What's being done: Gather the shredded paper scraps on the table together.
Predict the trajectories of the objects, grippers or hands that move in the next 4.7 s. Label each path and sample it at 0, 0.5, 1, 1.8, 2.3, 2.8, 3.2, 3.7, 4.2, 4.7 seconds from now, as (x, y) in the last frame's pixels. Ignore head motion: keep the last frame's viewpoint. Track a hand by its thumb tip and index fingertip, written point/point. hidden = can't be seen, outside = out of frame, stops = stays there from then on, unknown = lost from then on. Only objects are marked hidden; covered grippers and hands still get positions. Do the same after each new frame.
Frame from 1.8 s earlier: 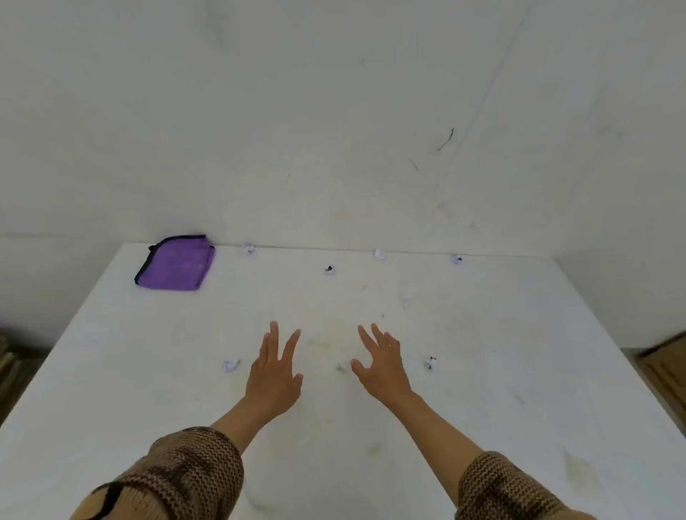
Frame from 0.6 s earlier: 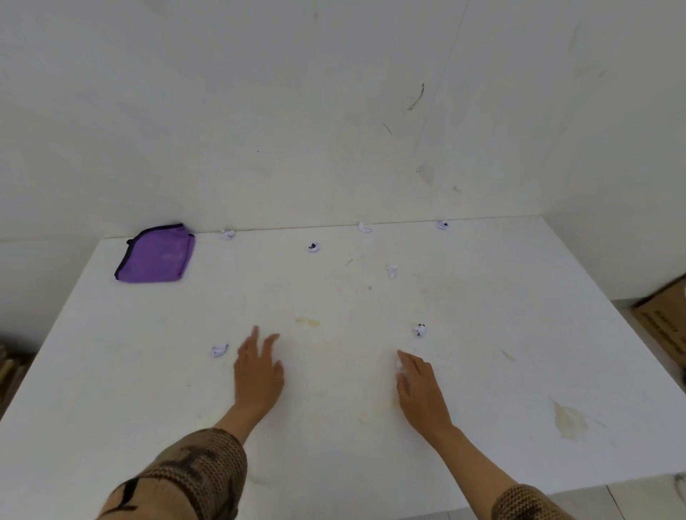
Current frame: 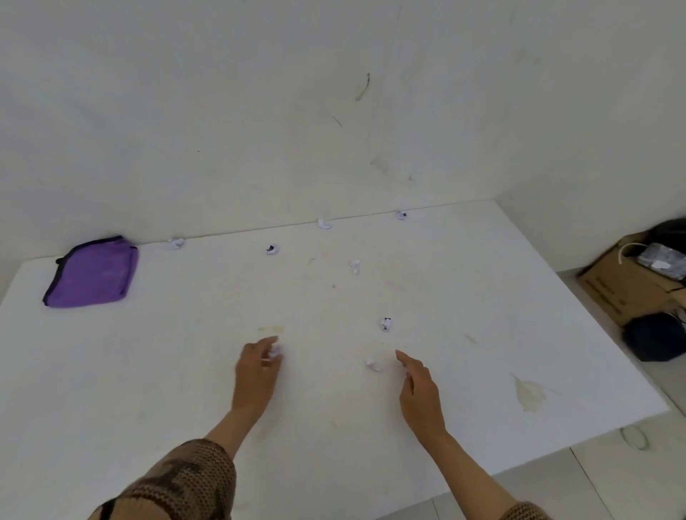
crumpled white paper scrap: (274, 351) (357, 365) stops
crumpled white paper scrap with ink marks: (386, 324) (386, 324) (378, 365) (383, 355) stops
crumpled white paper scrap with black spot: (272, 250) (272, 250) (272, 250) (272, 250) (332, 310) (358, 353) stops
crumpled white paper scrap: (356, 267) (356, 267) (356, 267) (379, 303) (397, 330) (377, 344) (377, 344) (377, 344) (377, 344) hidden
crumpled white paper scrap: (176, 243) (176, 243) (176, 243) (176, 243) (176, 243) (176, 243) (176, 243) (174, 248) (335, 311) (367, 347)
crumpled white paper scrap: (324, 224) (324, 224) (324, 224) (324, 224) (324, 224) (324, 224) (324, 224) (344, 261) (370, 308) (384, 343)
left hand: (277, 358)/(277, 341) (359, 369)/(364, 350) (354, 377)/(355, 344) (278, 260)/(281, 239) (336, 317)/(338, 307) (296, 302)/(298, 292) (198, 252)/(190, 239) (183, 253)/(188, 248) (338, 308)/(334, 295) (352, 286)/(346, 251)
right hand: (412, 379)/(397, 352) (405, 359)/(396, 332) (385, 367)/(370, 345) (358, 284)/(346, 265) (388, 330)/(380, 327) (365, 303)/(359, 293) (312, 246)/(316, 221) (321, 239)/(314, 234) (372, 299)/(364, 298) (395, 270)/(391, 263)

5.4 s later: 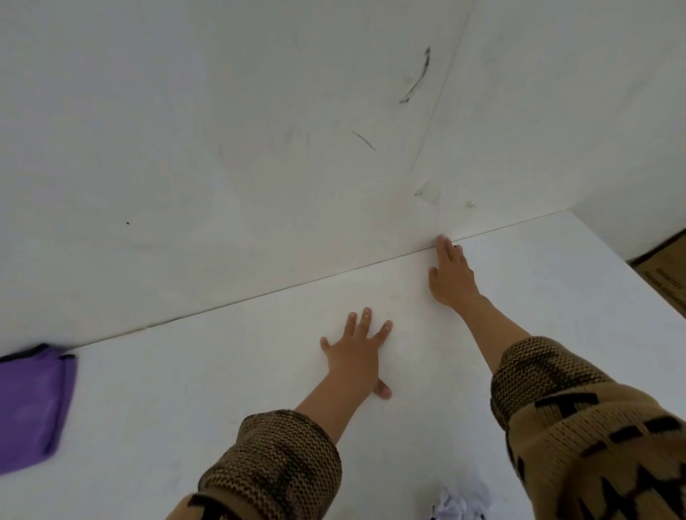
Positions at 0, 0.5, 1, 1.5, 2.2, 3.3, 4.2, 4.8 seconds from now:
crumpled white paper scrap with ink marks: (454, 246) (465, 343) (481, 489) hidden hidden hidden hidden hidden
left hand: (385, 394)/(388, 317) (385, 389)/(385, 322) outside/(424, 441) outside/(470, 504) outside outside outside outside
right hand: (436, 266)/(444, 237) (428, 330)/(418, 322) (492, 460)/(471, 447) outside/(516, 496) outside outside outside outside

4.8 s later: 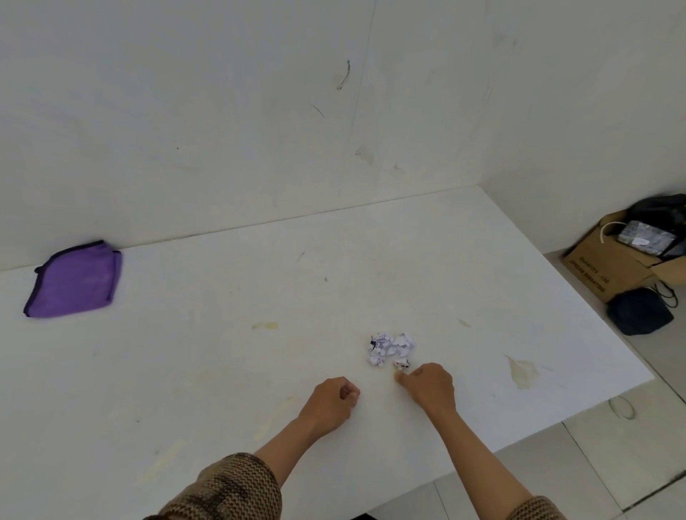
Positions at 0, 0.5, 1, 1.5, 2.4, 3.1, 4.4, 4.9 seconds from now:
left hand: (352, 393)/(358, 397) (324, 382)/(331, 384) (288, 400)/(296, 393) (275, 399)/(288, 402) (374, 394)/(363, 384) (365, 394)/(368, 388) (246, 340)/(237, 315) (250, 339)/(245, 318)
right hand: (395, 373)/(415, 385) (408, 380)/(409, 383) (367, 373)/(372, 370) (311, 405)/(305, 382) (390, 399)/(388, 400) (406, 375)/(410, 376) (278, 317)/(277, 323) (280, 319)/(281, 320)

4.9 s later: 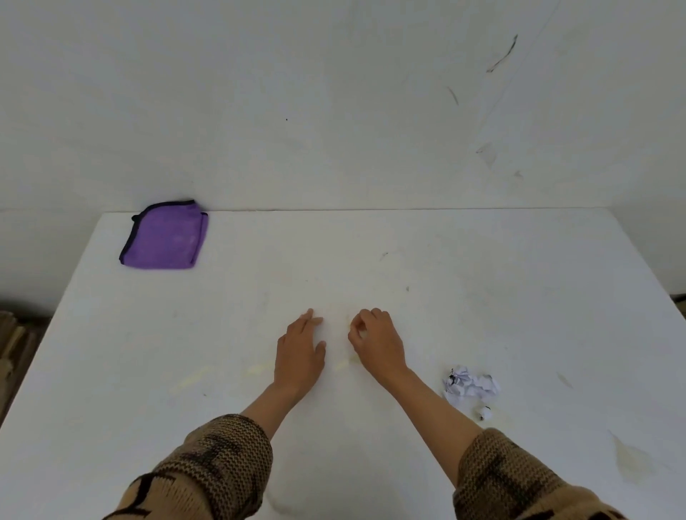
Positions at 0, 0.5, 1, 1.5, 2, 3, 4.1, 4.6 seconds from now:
thin yellowish strip: (352, 324) (386, 353) (426, 386) (472, 424) (472, 424) hidden hidden hidden
left hand: (321, 339)/(318, 314) (401, 401)/(411, 387) (361, 356)/(364, 332) (366, 356)/(369, 345) (366, 356)/(366, 348) (359, 368)/(352, 331) (356, 368)/(352, 337) (415, 408)/(418, 407)
right hand: (355, 326)/(356, 327) (452, 428)/(458, 428) (431, 391)/(425, 374) (386, 385)/(385, 352) (375, 376)/(379, 344) (384, 349)/(382, 345) (374, 357)/(371, 366) (458, 422)/(460, 436)

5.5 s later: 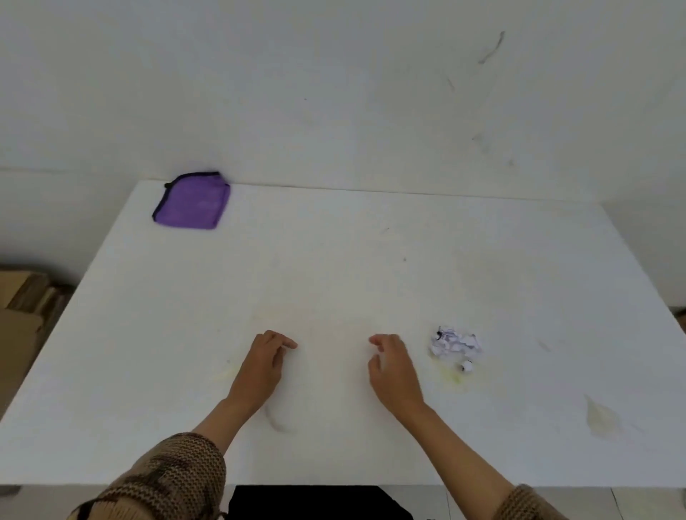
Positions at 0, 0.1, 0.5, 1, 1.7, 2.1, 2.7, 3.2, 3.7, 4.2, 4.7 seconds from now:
left hand: (276, 351)/(293, 348) (266, 359)/(282, 352) (266, 376)/(268, 359) (246, 368)/(250, 358) (252, 356)/(248, 357) (245, 356)/(248, 358) (258, 340)/(264, 346) (363, 325)/(359, 336) (348, 340)/(347, 350) (262, 315)/(256, 296) (258, 317)/(252, 297)
right hand: (377, 359)/(369, 343) (350, 366)/(340, 345) (326, 379)/(322, 355) (325, 379)/(322, 366) (277, 366)/(264, 340) (275, 366)/(264, 342) (274, 346)/(263, 340) (413, 362)/(407, 363) (447, 371)/(466, 351) (296, 314)/(293, 296) (287, 302)/(289, 299)

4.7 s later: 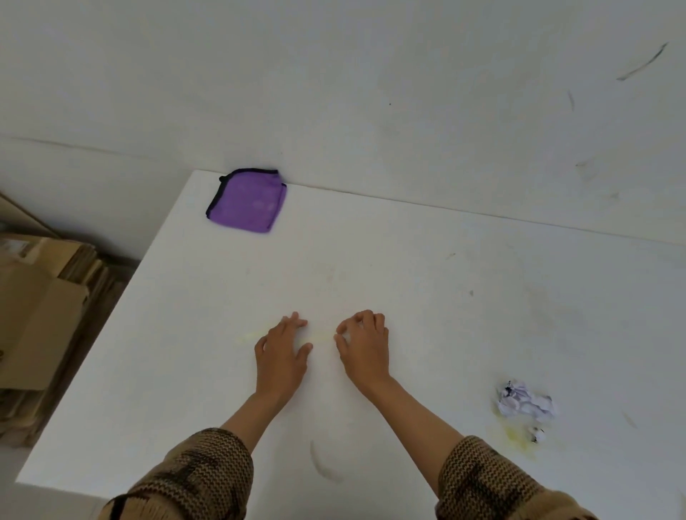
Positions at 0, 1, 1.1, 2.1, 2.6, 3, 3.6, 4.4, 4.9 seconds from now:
left hand: (307, 341)/(303, 319) (343, 370)/(336, 339) (371, 380)/(370, 346) (399, 408)/(413, 386) (255, 337)/(254, 316) (275, 323)/(273, 319) (257, 326)/(271, 325) (323, 385)/(331, 389) (464, 420)/(461, 412)
right hand: (341, 330)/(342, 325) (352, 353)/(357, 374) (390, 360)/(404, 382) (484, 408)/(491, 397) (295, 350)/(294, 319) (299, 353)/(294, 327) (301, 351)/(292, 326) (336, 395)/(326, 388) (492, 437)/(493, 434)

